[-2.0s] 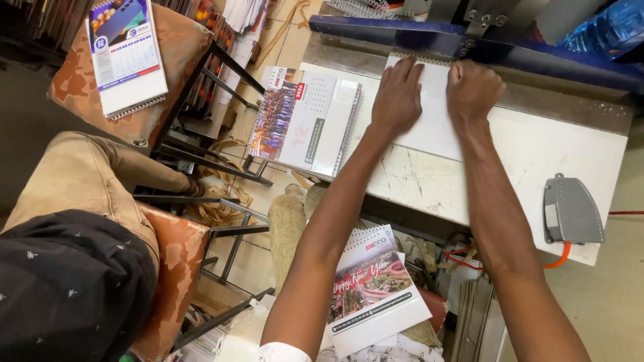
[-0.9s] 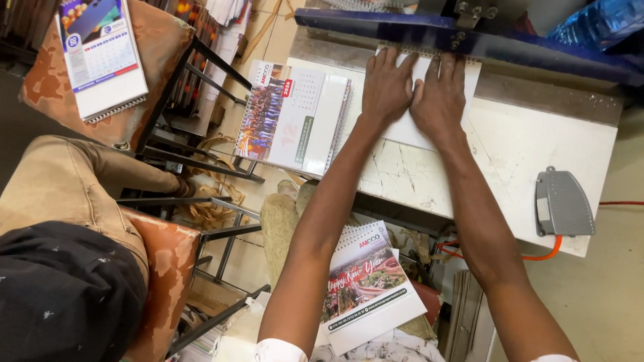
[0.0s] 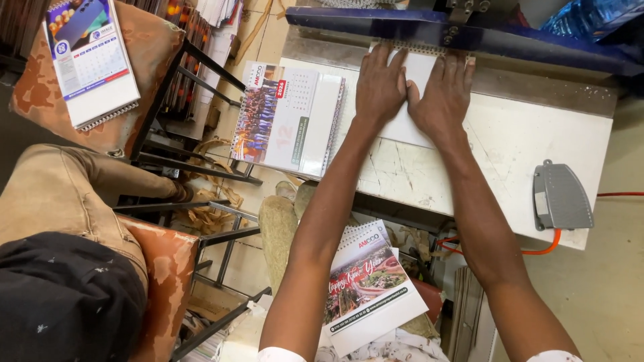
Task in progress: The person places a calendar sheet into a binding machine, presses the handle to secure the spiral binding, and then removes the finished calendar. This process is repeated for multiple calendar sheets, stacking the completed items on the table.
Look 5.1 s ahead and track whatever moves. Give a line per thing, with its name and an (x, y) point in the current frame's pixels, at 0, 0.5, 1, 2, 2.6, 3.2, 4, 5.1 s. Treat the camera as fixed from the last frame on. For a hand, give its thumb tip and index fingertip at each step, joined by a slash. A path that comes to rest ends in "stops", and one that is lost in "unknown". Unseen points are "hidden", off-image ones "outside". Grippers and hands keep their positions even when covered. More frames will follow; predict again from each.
spiral-bound desk calendar: (415, 97) (413, 92) (412, 93) (413, 91) (430, 95) (413, 287) (352, 266) (352, 266)
spiral-bound desk calendar: (287, 117) (287, 117) (287, 117) (287, 117) (287, 117) (287, 117) (290, 115) (459, 157)
left hand: (402, 70)/(403, 48) (399, 68)/(396, 46) (397, 145)/(401, 106) (395, 138)/(399, 110) (420, 109)/(412, 109) (385, 281)/(387, 294) (249, 146)/(242, 147) (427, 154)/(431, 162)
right hand: (409, 81)/(443, 56) (407, 82)/(438, 58) (404, 80)/(434, 52) (545, 164)/(568, 157) (509, 193)/(514, 185) (451, 324)/(441, 299) (319, 211)/(322, 167) (473, 183)/(479, 176)

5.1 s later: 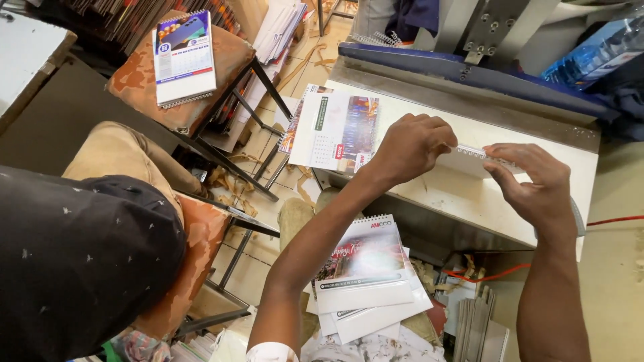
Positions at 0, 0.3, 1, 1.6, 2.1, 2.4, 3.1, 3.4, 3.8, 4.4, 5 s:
spiral-bound desk calendar: (471, 161) (472, 160) (436, 134) (436, 123) (436, 120) (435, 119) (428, 119) (433, 118) (435, 115) (433, 120) (434, 114)
left hand: (447, 144)/(450, 150) (449, 155)/(451, 153) (438, 147)/(441, 133) (435, 103)/(433, 92) (433, 99)/(426, 79) (432, 99)/(425, 79) (423, 155)/(425, 139) (422, 153)/(423, 137) (416, 148)/(421, 131) (407, 151)/(421, 135) (426, 141)/(433, 131)
right hand: (483, 163)/(488, 157) (498, 156)/(492, 160) (461, 105)/(464, 110) (455, 104)/(459, 99) (444, 105)/(449, 88) (444, 105)/(449, 88) (443, 105)/(448, 93) (434, 123)/(439, 107) (529, 180)/(542, 165) (552, 191)/(562, 183) (439, 179)/(451, 152)

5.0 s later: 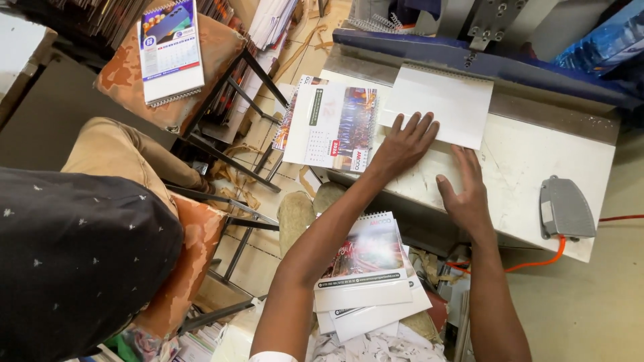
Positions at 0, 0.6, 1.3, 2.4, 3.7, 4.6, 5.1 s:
spiral-bound desk calendar: (437, 106) (430, 162) (382, 224) (382, 209) (363, 277) stops
left hand: (428, 136)/(436, 125) (367, 134)/(373, 129) (298, 221)/(318, 254) (311, 229)/(327, 199) (336, 271)/(339, 232) (321, 154)/(297, 135) (351, 175)/(360, 159)
right hand: (440, 179)/(453, 149) (537, 203)/(555, 160) (433, 216)/(422, 223) (424, 203)/(419, 210) (399, 290)/(380, 267) (386, 178)/(378, 163) (374, 159)/(371, 146)

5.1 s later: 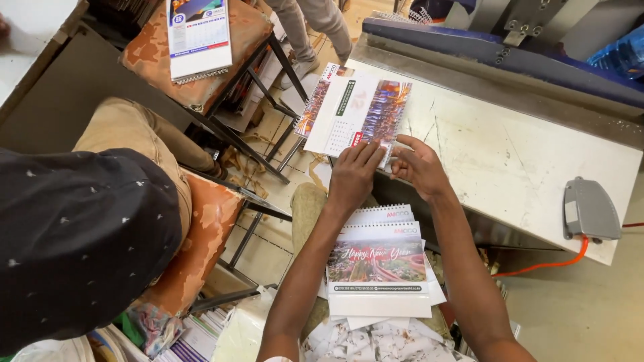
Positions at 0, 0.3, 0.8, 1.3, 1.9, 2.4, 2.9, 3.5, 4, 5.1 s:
spiral-bound desk calendar: (359, 119) (380, 122) (481, 141) (452, 164) (453, 162) (468, 107) stops
left hand: (374, 165)/(385, 149) (405, 163)/(413, 146) (443, 134)/(444, 115) (440, 112)/(443, 106) (442, 111)/(443, 111) (456, 92)/(460, 80) (469, 86)/(463, 66) (461, 87)/(461, 65) (458, 129)/(464, 102) (436, 136)/(452, 123)
right hand: (399, 150)/(396, 138) (419, 127)/(406, 132) (506, 145)/(518, 118) (499, 136)/(498, 130) (482, 125)/(483, 125) (497, 81)/(489, 92) (476, 88)/(486, 77) (473, 90)/(485, 74) (476, 89)/(488, 77) (556, 169)/(583, 154)

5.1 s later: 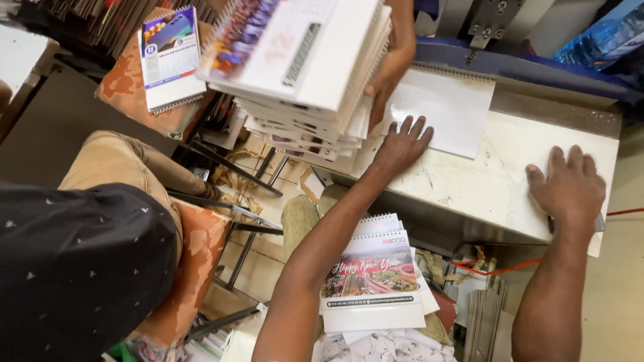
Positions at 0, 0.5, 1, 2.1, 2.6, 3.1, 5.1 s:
spiral-bound desk calendar: (370, 282) (370, 282) (370, 282) (370, 282) (370, 282) (372, 329) hidden
spiral-bound desk calendar: (441, 111) (446, 113) (439, 109) (464, 221) (355, 274) (349, 281) hidden
small stack of Happy New Year calendars: (430, 302) (430, 302) (430, 302) (430, 302) (430, 302) (368, 335) hidden
left hand: (415, 141)/(428, 128) (412, 139)/(429, 126) (432, 137)/(428, 134) (391, 198)/(400, 175) (309, 265)/(284, 250) (326, 284)/(297, 248) (355, 252)/(358, 245)
right hand: (533, 166)/(558, 149) (590, 153)/(583, 154) (464, 129)/(448, 129) (517, 245)/(519, 217) (445, 277)/(437, 280) (387, 281)/(406, 234) unknown

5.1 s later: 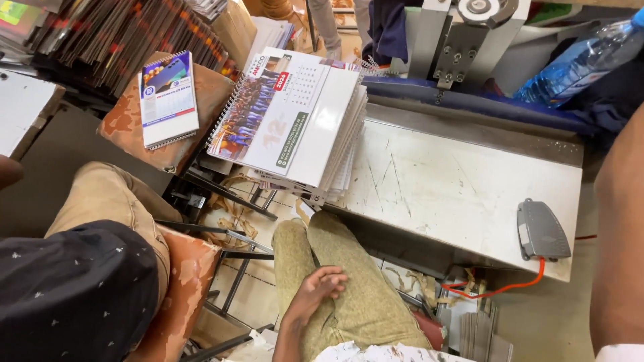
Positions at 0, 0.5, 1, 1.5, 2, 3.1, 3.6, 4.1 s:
spiral-bound desk calendar: (284, 116) (284, 116) (284, 116) (282, 117) (276, 117) (460, 206) (438, 177) (427, 145)
left hand: (339, 279)/(344, 272) (355, 280)/(355, 271) (337, 271)/(338, 260) (220, 157)/(205, 154) (256, 165)/(254, 156) (427, 201)/(430, 204) (425, 177)/(427, 169) (414, 136)/(418, 131)

